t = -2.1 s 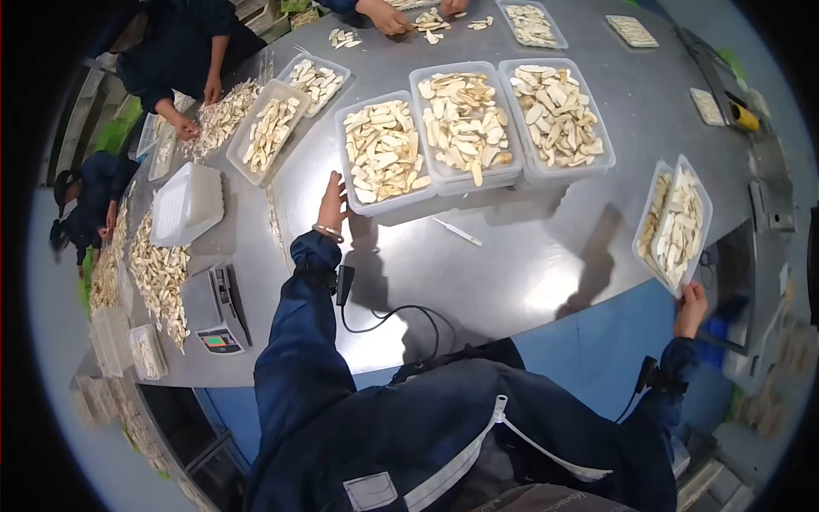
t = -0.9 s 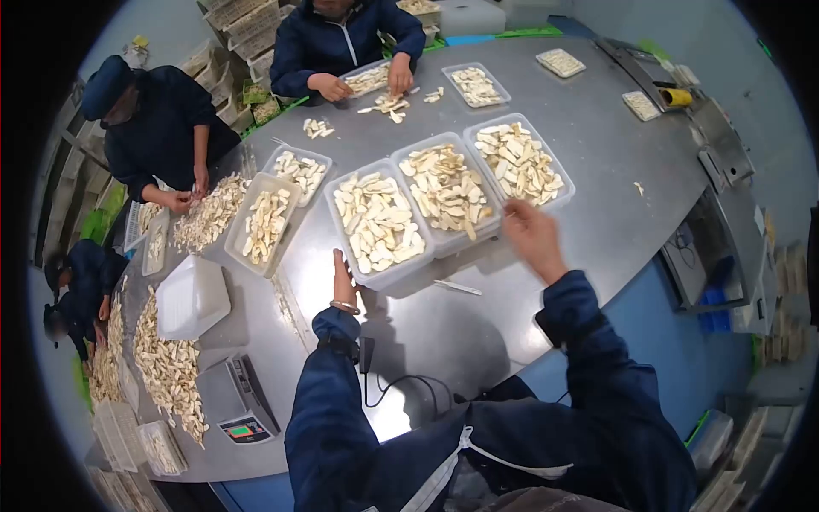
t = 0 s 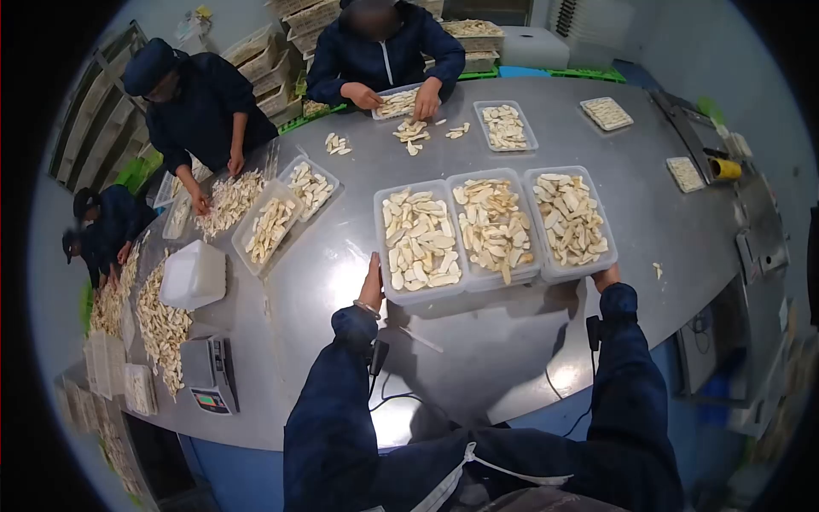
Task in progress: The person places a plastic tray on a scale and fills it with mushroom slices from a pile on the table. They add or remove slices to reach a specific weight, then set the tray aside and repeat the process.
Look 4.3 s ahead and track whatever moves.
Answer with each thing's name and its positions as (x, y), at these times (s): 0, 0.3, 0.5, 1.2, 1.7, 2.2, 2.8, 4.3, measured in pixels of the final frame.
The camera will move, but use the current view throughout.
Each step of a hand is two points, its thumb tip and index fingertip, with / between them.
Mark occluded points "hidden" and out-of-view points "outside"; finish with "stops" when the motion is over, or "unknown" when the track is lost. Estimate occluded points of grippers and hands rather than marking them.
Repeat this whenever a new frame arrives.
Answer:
nested clear trays of mushroom slices: (420, 239) (441, 241) stops
stack of filled clear trays: (422, 275) (436, 255) stops
stack of filled clear trays: (493, 225) (513, 232) stops
stack of filled clear trays: (569, 220) (587, 223) stops
clear ribbed plastic tray: (183, 273) (183, 273) (183, 273) (183, 273) (191, 268) (203, 358) (190, 364) (201, 387)
clear ribbed plastic tray: hidden hidden hidden hidden hidden (172, 284) (178, 273) (181, 365)
left hand: (373, 254)/(387, 251) (357, 266)/(364, 265) (369, 332)/(380, 340) (234, 491)/(242, 492) (183, 459)/(189, 459) (167, 412)/(166, 403) (202, 412)/(202, 402) (182, 423)/(178, 414)
right hand: (599, 246)/(593, 239) (634, 262)/(623, 259) (672, 273)/(665, 269) (224, 364)/(229, 352) (212, 280)/(221, 280) (196, 318)/(198, 313) (192, 291)/(194, 289) (193, 398)/(184, 388)

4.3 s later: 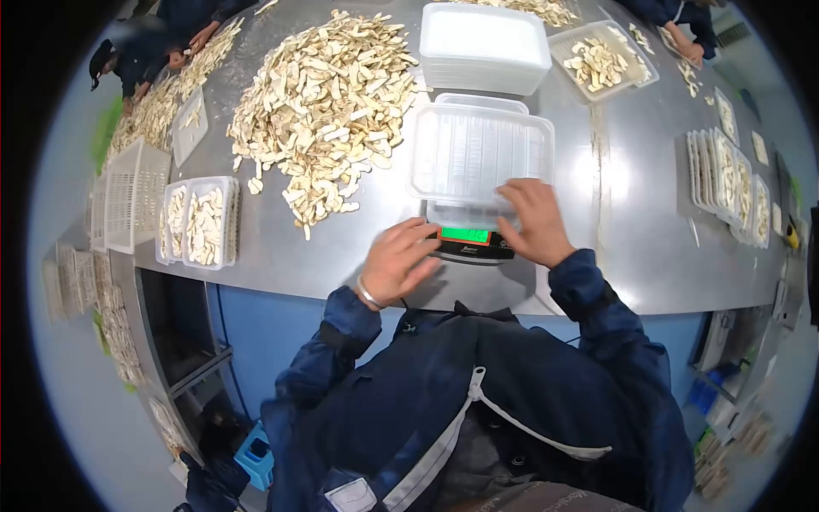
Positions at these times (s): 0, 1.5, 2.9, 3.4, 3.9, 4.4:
clear ribbed plastic tray: (209, 221) (209, 221) (374, 141) (498, 109) (496, 100) (498, 41)
portion of mushroom slices: (206, 224) (206, 224) (362, 149) (495, 112) (489, 154) (485, 157)
left hand: (431, 259)/(431, 241) (202, 270)/(209, 273) (294, 198)/(296, 193) (412, 123)/(408, 116) (423, 154)/(407, 118) (418, 174)/(409, 162)
right hand: (510, 215)/(511, 194) (550, 275)/(548, 268) (525, 178)/(512, 168) (575, 153)/(579, 151) (568, 147)/(576, 149) (571, 58)/(570, 66)

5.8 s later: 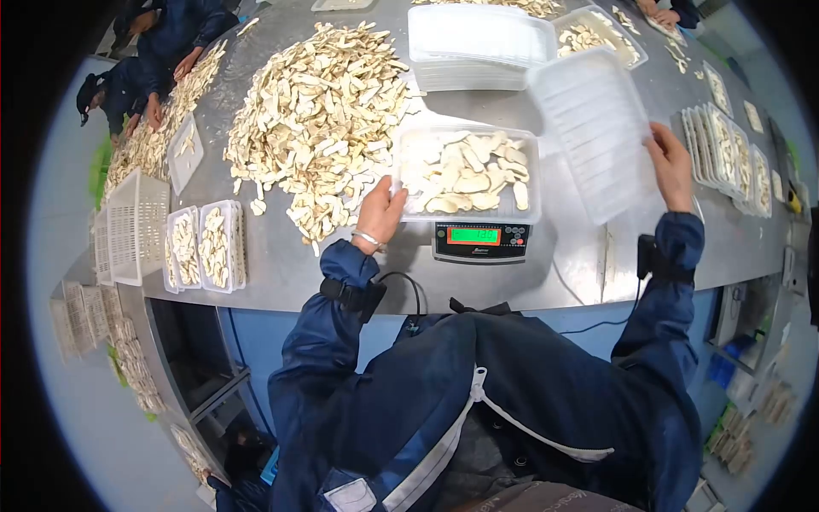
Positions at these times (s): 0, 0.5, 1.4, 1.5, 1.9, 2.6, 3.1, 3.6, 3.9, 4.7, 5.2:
clear ribbed plastic tray: (596, 134) (472, 161) (488, 166) stops
handful of mushroom slices: hidden (316, 160) (319, 146) (314, 151) (314, 161) (304, 152) (483, 142) (482, 161) (482, 161) (482, 161) (475, 168)
left hand: (404, 192)/(400, 190) (323, 218)/(309, 203) (295, 176)/(261, 146) (297, 180)/(269, 145) (300, 187)/(284, 151) (283, 184)/(260, 142) (455, 175)/(472, 133) (429, 157)/(435, 131) (321, 179)/(318, 158) (432, 146)/(429, 113) (475, 142)/(487, 125)
right hand: (649, 140)/(649, 127) (514, 118)/(503, 103) (341, 161)/(352, 121) (323, 167)/(330, 127) (310, 181)/(313, 144) (304, 179)/(295, 140) (505, 179)/(507, 140) (579, 211)/(571, 181) (568, 253)/(562, 232) (762, 236)/(773, 230) (504, 161)/(506, 129)

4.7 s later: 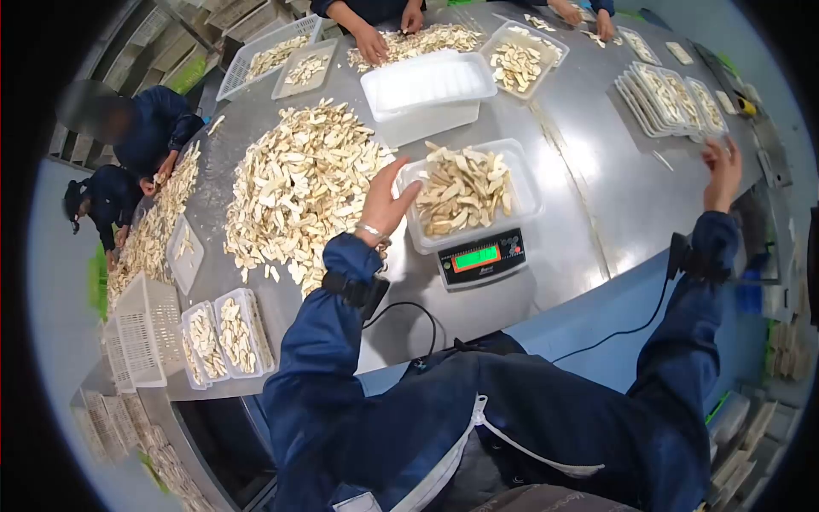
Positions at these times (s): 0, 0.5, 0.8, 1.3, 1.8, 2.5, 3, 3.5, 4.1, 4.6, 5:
left hand: (418, 186)/(406, 160) (451, 173)/(456, 155) (445, 183)/(450, 168) (442, 180)/(448, 166) (395, 201)/(396, 186) (291, 248)/(302, 239) (446, 213)/(439, 203) (442, 204)/(441, 205) (356, 250)/(367, 239) (330, 260)/(314, 246) (440, 175)/(423, 153)
right hand: (715, 143)/(722, 132) (480, 180)/(472, 152) (491, 180)/(484, 172) (499, 181)/(493, 174) (513, 152)/(504, 148) (561, 209)/(555, 201) (511, 192)/(516, 173) (512, 184)/(515, 177) (541, 194)/(538, 183) (580, 243)/(579, 237) (566, 210)/(567, 187)

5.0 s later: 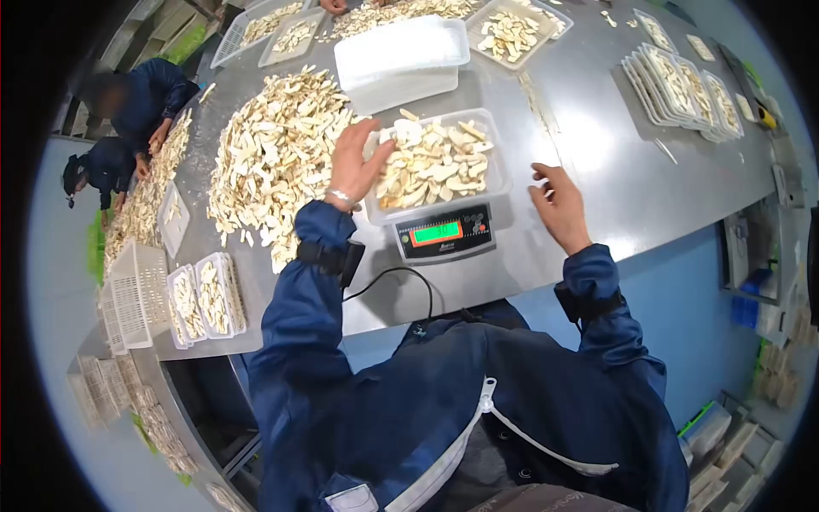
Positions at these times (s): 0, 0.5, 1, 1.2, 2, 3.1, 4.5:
clear ribbed plastic tray: (435, 163) (435, 162) (420, 158) (425, 159) (419, 165) (494, 159) (705, 92)
clear ribbed plastic tray: (431, 172) (431, 172) (421, 171) (426, 170) (419, 174) (490, 170) (703, 97)
handful of mushroom slices: (433, 161) (442, 165) (421, 160) (426, 159) (423, 165) (486, 161) (705, 93)
left hand: (390, 146)/(376, 123) (440, 169)/(434, 139) (353, 190)/(343, 176) (359, 189)/(349, 175) (402, 193)/(398, 172) (399, 151)/(392, 133) (449, 112)/(434, 109)
right hand: (533, 191)/(536, 165) (501, 168)/(501, 162) (497, 158)/(497, 151) (497, 162)/(499, 155) (465, 168)/(457, 157) (550, 185)/(550, 180) (717, 134)/(711, 133)

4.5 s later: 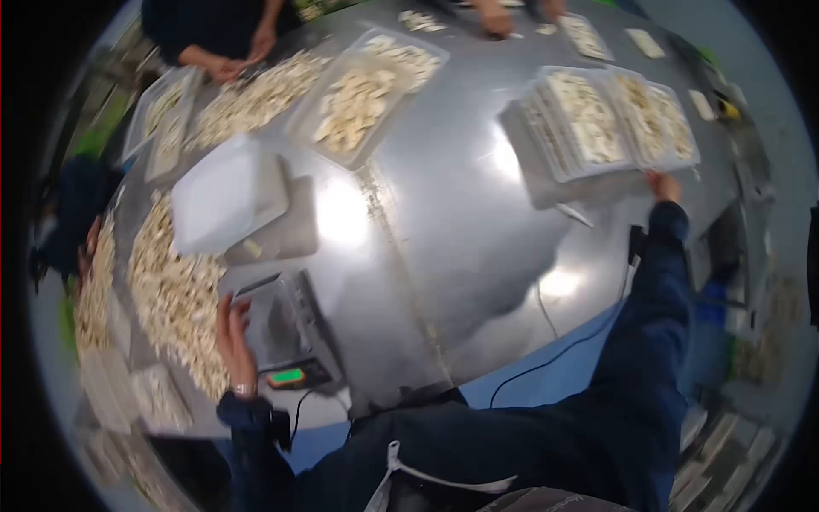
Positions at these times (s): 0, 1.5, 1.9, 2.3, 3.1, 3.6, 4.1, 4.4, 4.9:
clear ribbed plastic tray: (215, 195) (254, 334) (254, 329) (255, 328) (253, 327) (256, 327) (271, 351) stops
clear ribbed plastic tray: hidden (205, 198) (214, 189) (212, 186) (206, 190) (156, 200) (249, 315) stops
left hand: (232, 313)/(231, 295) (273, 405)/(261, 384) (270, 396)/(261, 379) (270, 394)/(260, 379) (271, 393)/(267, 385) (275, 395)/(269, 384) (271, 429)/(262, 416) (240, 439)/(233, 430) (227, 440)/(224, 432)
right hand: (658, 168)/(651, 167) (216, 237)/(213, 229) (220, 223)/(220, 220) (221, 223)/(218, 220) (205, 216)/(203, 212) (163, 245)/(159, 243) (272, 366)/(262, 365) (331, 367)/(333, 347) (322, 358)/(329, 334)

